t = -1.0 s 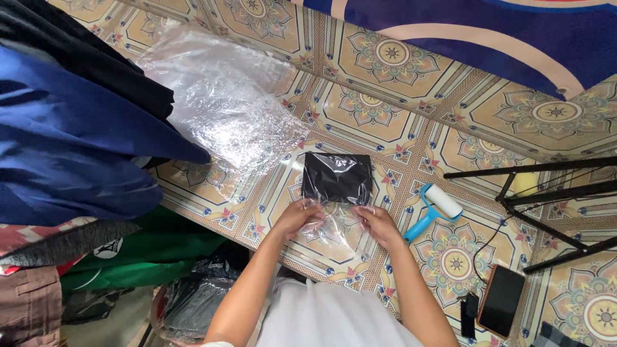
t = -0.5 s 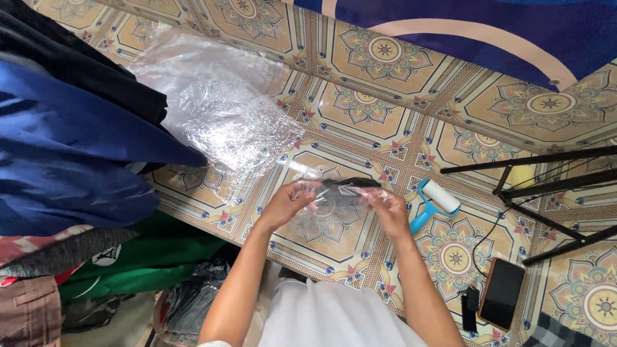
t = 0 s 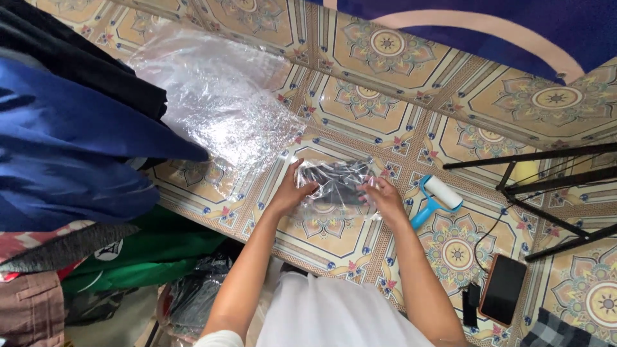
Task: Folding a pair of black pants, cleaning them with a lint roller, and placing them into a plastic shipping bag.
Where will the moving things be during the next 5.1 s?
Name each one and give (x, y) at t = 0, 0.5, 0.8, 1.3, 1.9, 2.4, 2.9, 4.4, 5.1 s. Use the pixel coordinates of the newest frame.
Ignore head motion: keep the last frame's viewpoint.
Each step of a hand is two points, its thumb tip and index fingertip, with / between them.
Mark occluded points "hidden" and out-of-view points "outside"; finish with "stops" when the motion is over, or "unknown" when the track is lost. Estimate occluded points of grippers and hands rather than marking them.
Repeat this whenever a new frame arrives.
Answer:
folded black pants in clear plastic bag: (335, 182) (335, 182) (338, 184) (335, 190) (329, 191) (326, 193) (325, 193) (319, 198) (334, 184)
left hand: (317, 184)/(302, 159) (308, 190)/(289, 161) (340, 176)/(337, 158) (345, 201)/(341, 174) (329, 201)/(324, 173) (326, 195)/(321, 169) (325, 196)/(317, 172) (325, 204)/(316, 183) (332, 182)/(322, 166)
right hand: (365, 187)/(366, 178) (366, 194)/(373, 182) (364, 202)/(377, 178) (364, 194)/(387, 173) (328, 191)/(333, 170) (328, 194)/(332, 170) (327, 195)/(332, 173) (318, 203)/(329, 192) (333, 187)/(340, 179)

